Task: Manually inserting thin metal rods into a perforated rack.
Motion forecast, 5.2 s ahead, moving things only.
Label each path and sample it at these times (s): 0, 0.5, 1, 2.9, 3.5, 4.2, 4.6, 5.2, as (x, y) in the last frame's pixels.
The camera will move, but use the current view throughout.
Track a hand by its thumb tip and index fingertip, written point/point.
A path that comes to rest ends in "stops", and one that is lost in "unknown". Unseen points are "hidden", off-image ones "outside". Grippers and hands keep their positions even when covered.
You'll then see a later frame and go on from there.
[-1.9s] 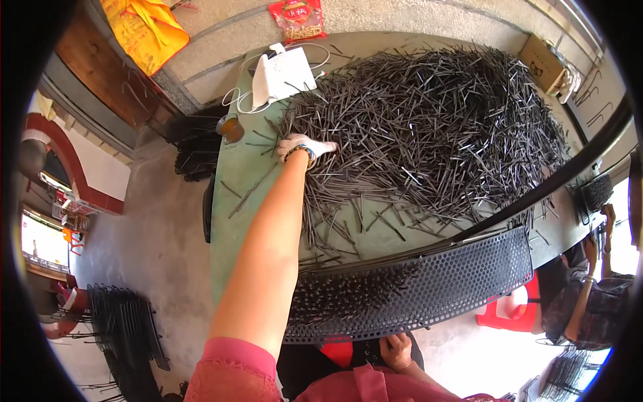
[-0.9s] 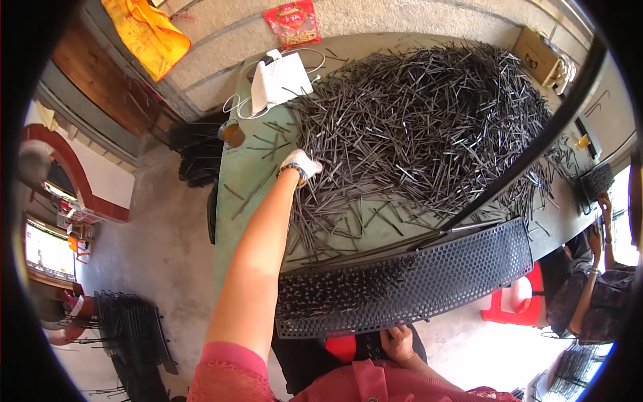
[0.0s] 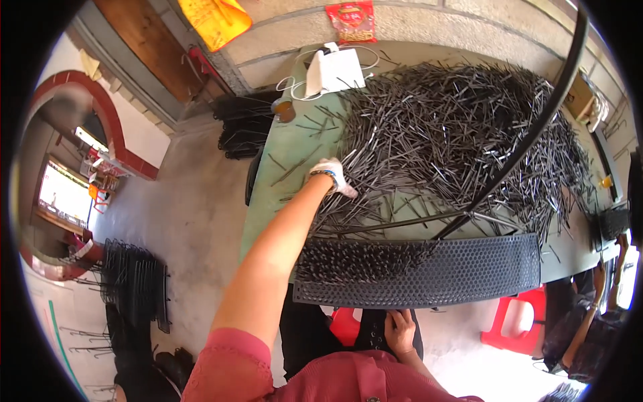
bundle of thin metal rods: (347, 173) (357, 169) (355, 152) (335, 160) (323, 156) (332, 148) (312, 143) (316, 185)
left hand: (352, 197)/(331, 167) (349, 183)/(340, 169) (348, 172)/(338, 164) (345, 162)/(342, 156) (337, 155)/(339, 156) (339, 158)/(327, 149) (329, 146)/(325, 143) (310, 196)/(304, 181)

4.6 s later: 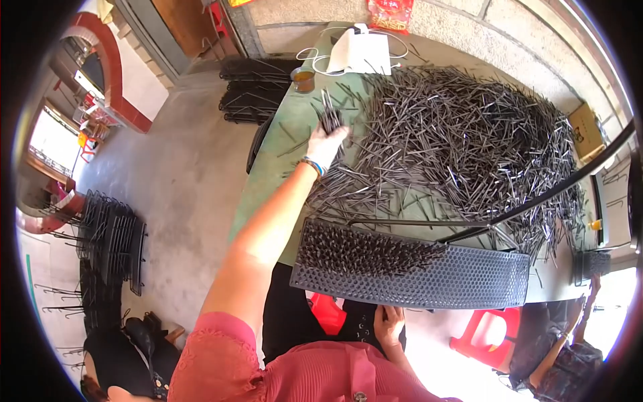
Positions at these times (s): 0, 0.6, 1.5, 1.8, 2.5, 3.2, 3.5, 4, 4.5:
bundle of thin metal rods: (331, 121) (326, 165) (304, 169) (293, 191) (294, 189) (327, 164) (341, 163) (298, 166) (310, 303)
left hand: (348, 128)/(343, 123) (318, 176)/(313, 159) (309, 185)/(307, 175) (296, 207)/(292, 195) (283, 200)/(280, 182) (324, 176)/(312, 162) (340, 175)/(334, 159) (308, 174)/(304, 168) (322, 318)/(328, 308)
right hand: (382, 307)/(381, 303) (379, 307)/(377, 302) (380, 306)/(379, 301) (379, 307)/(378, 303) (381, 309)/(379, 304) (374, 308)/(373, 304) (375, 307)/(375, 303) (376, 306)/(374, 302) (355, 312)/(354, 294)

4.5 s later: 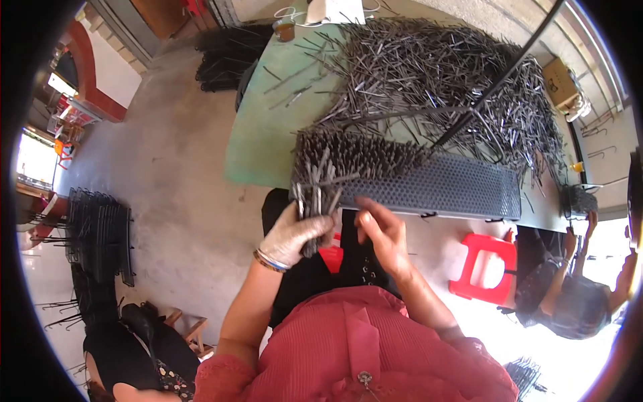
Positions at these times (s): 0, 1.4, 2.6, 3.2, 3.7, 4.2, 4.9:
bundle of thin metal rods: (314, 206) (338, 230) (340, 231) (340, 232) (340, 231) (335, 226) (341, 228)
thin metal rod: hidden (368, 169) (379, 183) hidden hidden hidden hidden
thin metal rod: hidden hidden hidden hidden hidden (352, 217) (380, 174)
left hand: (329, 218)/(332, 213) (350, 239)/(358, 233) (352, 242)/(358, 233) (352, 241)/(358, 232) (354, 243)/(357, 234) (353, 236)/(357, 228) (350, 233)/(353, 226)
right hand: (360, 217)/(355, 204) (382, 163)/(382, 155) (365, 175)/(365, 165) (369, 178)/(358, 162) (372, 181)/(355, 162) (354, 210)/(358, 203) (386, 167)/(389, 156)

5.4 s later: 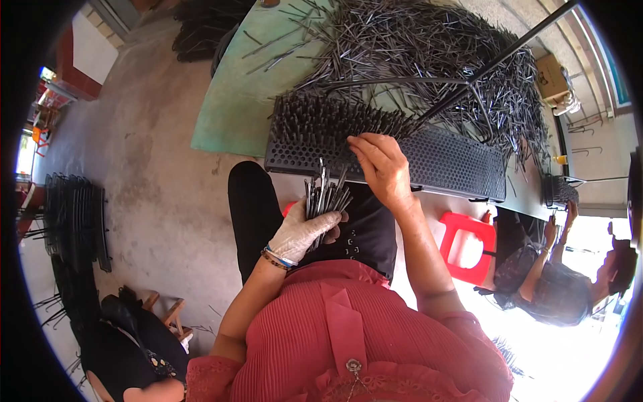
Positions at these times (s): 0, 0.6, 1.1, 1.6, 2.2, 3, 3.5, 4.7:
bundle of thin metal rods: (323, 202) (323, 207) (292, 209) (275, 208) (277, 209) (287, 204) stops
thin metal rod: hidden (326, 175) (307, 136) (281, 135) hidden hidden hidden hidden
thin metal rod: hidden hidden hidden hidden hidden (288, 183) (299, 134) hidden
left hand: (337, 215)/(337, 204) (335, 226)/(341, 208) (306, 226)/(311, 210) (290, 221)/(295, 206) (290, 220)/(296, 210) (303, 216)/(306, 205) (303, 214)/(306, 204) (298, 212)/(306, 204)
right hand: (357, 150)/(354, 138) (335, 166)/(336, 153) (313, 117)/(317, 116) (281, 128)/(287, 119) (287, 134)/(288, 124) (293, 171)/(295, 171) (309, 128)/(309, 113) (298, 135)/(293, 123)

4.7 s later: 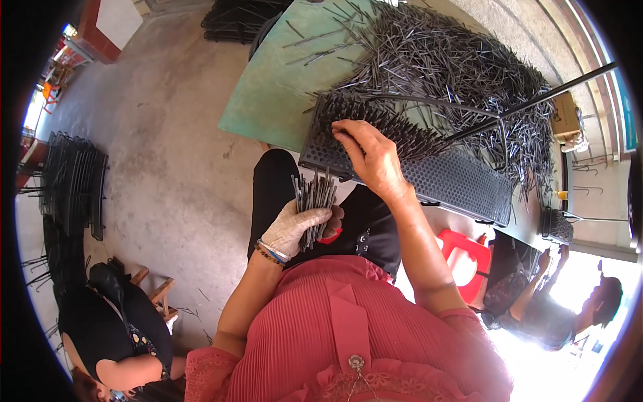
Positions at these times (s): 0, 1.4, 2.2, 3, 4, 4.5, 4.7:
thin metal rod: hidden hidden (347, 192) (365, 139) hidden hidden hidden
left hand: (326, 211)/(333, 203) (330, 208)/(333, 202) (338, 204)/(343, 197) (335, 204)/(336, 199) stops
right hand: (342, 137)/(339, 125) (335, 174)/(337, 166) (352, 173)/(348, 171) (369, 139)/(371, 128) (347, 149)/(349, 135) (346, 147)/(345, 133) (344, 148)/(342, 135)

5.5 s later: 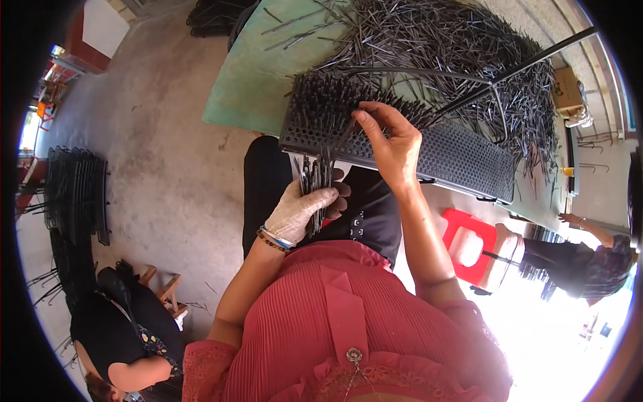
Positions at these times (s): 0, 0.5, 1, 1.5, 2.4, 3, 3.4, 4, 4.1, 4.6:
bundle of thin metal rods: (315, 183) (312, 181) (311, 182) (313, 182) (292, 179) (286, 181) (288, 183) (293, 185) stops
thin metal rod: (347, 131) (353, 118) hidden hidden hidden hidden hidden hidden hidden hidden
thin metal rod: hidden hidden hidden hidden (319, 158) (316, 119) (296, 114) hidden hidden hidden
left hand: (333, 189)/(338, 178) (323, 186)/(328, 183) (324, 188)/(329, 183) (327, 186)/(331, 183) (309, 177)/(316, 175) (301, 177)/(306, 175) (302, 183)/(307, 178) (307, 185)/(309, 181) stops
right hand: (360, 115)/(362, 106) (358, 114)/(364, 103) (341, 126)/(341, 115) (347, 132)/(350, 121) (327, 134)/(329, 130) (319, 119)/(324, 111) (298, 107)/(305, 96) (296, 123)/(291, 108) (295, 124)/(291, 109) (297, 123)/(286, 108)

